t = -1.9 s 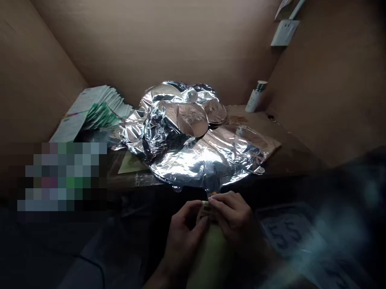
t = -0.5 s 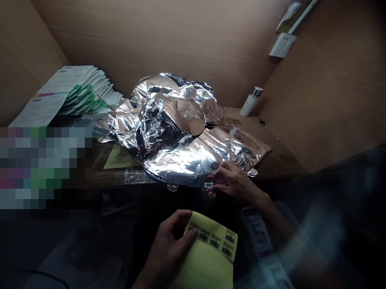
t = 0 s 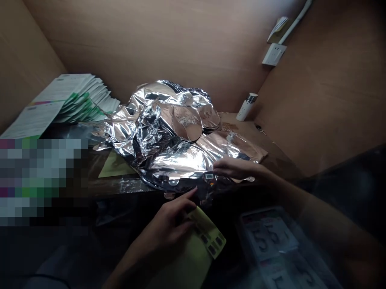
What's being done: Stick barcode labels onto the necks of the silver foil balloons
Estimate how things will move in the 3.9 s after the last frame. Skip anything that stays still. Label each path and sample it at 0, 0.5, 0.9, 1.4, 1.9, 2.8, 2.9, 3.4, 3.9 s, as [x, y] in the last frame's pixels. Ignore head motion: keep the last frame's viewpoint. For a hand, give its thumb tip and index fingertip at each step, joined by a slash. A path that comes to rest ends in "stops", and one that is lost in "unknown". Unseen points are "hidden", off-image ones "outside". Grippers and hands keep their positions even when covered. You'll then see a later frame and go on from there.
yellow barcode label sheet: [194, 250] [203, 221] [183, 209] [195, 242] [190, 256] [184, 236] [184, 226] [182, 204] [200, 225]
silver foil balloon: [196, 158] [194, 144] [193, 130] [193, 130] [193, 130] [193, 130] [193, 130] hidden hidden
silver foil balloon: hidden [195, 166] [195, 166] [195, 166] [195, 166] [193, 158] [192, 150] [178, 128] [189, 128]
small barcode label: hidden hidden [201, 181] [211, 205] [205, 190] hidden hidden hidden hidden
left hand: [191, 221]/[197, 212] [193, 203]/[193, 197] [174, 190]/[168, 185] [191, 207]/[192, 207] [190, 224]/[191, 226] [191, 212]/[196, 201] [193, 203]/[197, 196] [179, 185]/[180, 183] [193, 206]/[196, 206]

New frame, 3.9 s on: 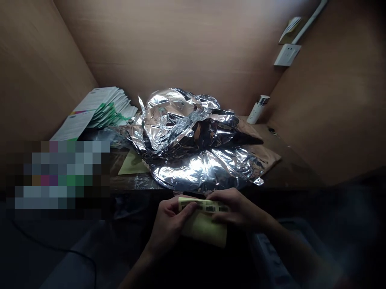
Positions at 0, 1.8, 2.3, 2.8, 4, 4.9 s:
yellow barcode label sheet: [204, 223] [177, 239] [186, 223] [185, 212] [182, 232] [174, 229]
silver foil balloon: [204, 169] hidden hidden hidden [179, 122] [179, 122]
small barcode label: hidden [209, 224] [213, 216] [214, 208] [222, 174] hidden
left hand: [198, 204]/[201, 205] [193, 209]/[194, 213] [203, 205]/[205, 212] [204, 187]/[197, 196] [192, 197]/[192, 203] [192, 206]/[191, 213]

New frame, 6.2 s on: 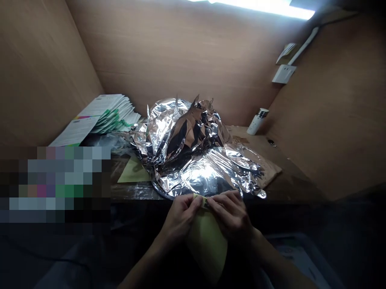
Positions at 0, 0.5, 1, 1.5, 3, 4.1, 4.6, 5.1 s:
yellow barcode label sheet: [208, 239] [198, 259] [193, 253] [193, 243] [207, 255] [184, 238] [177, 232] [183, 213]
silver foil balloon: [206, 172] [206, 172] [206, 172] [202, 160] [191, 131] [191, 131] hidden hidden
silver foil balloon: hidden hidden hidden [202, 178] [202, 178] [202, 178] [191, 145] [187, 134]
small barcode label: [205, 203] [217, 201] [214, 194] hidden hidden hidden hidden hidden
left hand: [204, 197]/[199, 214] [198, 217]/[189, 234] [195, 212]/[188, 228] [203, 213]/[201, 225] [203, 221]/[218, 233] [190, 214]/[191, 227] [203, 217]/[198, 229] [165, 199]/[177, 198]
right hand: [214, 207]/[206, 201] [220, 196]/[221, 200] [215, 201]/[218, 196] [215, 161]/[221, 162] [218, 237]/[208, 230] [222, 194]/[229, 199] unknown

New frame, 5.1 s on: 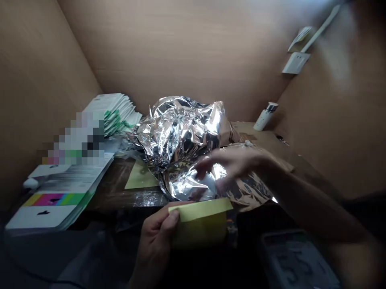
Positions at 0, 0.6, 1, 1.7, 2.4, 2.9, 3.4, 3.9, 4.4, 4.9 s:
yellow barcode label sheet: [200, 225] [232, 288] [240, 269] [226, 271] [220, 258] [216, 231] [225, 238] [213, 231] [210, 230] [204, 232]
silver foil balloon: [208, 177] [208, 177] [208, 177] [208, 177] [208, 177] [214, 169] [207, 132] [214, 134] stops
small barcode label: hidden [238, 240] [240, 248] [235, 217] hidden hidden hidden hidden hidden hidden
small barcode label: hidden [250, 240] [246, 246] [241, 254] [236, 250] [239, 239] [242, 227] [224, 207] [231, 204] [223, 202]
left hand: [179, 211]/[191, 207] [223, 251]/[225, 235] [233, 257]/[232, 255] [218, 242]/[216, 250] [211, 237]/[211, 246] [223, 232]/[226, 236] [218, 214]/[216, 221] [204, 205]/[203, 208] [204, 222]/[207, 217] [201, 220]/[205, 225]

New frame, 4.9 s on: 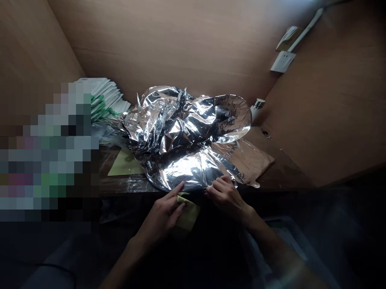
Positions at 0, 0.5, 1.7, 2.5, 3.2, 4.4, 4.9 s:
yellow barcode label sheet: [186, 215] [189, 213] [214, 236] [215, 216] [209, 229] [194, 225] [198, 223]
silver foil balloon: [196, 167] [196, 168] hidden [187, 129] [187, 129] [187, 129] hidden
silver foil balloon: hidden hidden [199, 167] [199, 167] [199, 167] [199, 167] [199, 156]
small barcode label: hidden hidden hidden [213, 190] [225, 189] hidden hidden
left hand: [184, 205]/[187, 209] [184, 206]/[190, 206] [209, 219]/[204, 232] [208, 196]/[204, 189] [200, 211]/[198, 202] [188, 206]/[195, 203] [199, 212]/[207, 211]
right hand: [208, 192]/[209, 194] [217, 181]/[223, 186] unknown

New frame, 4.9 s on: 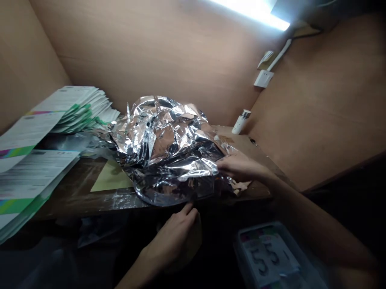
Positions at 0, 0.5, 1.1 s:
yellow barcode label sheet: [191, 239] [192, 235] [224, 202]
silver foil balloon: [190, 167] [167, 131] [175, 132]
left hand: [191, 227]/[200, 225] [191, 221]/[198, 227] [189, 223]/[189, 209]
right hand: [218, 170]/[225, 175] [161, 115]/[160, 120] [255, 196]/[254, 203]

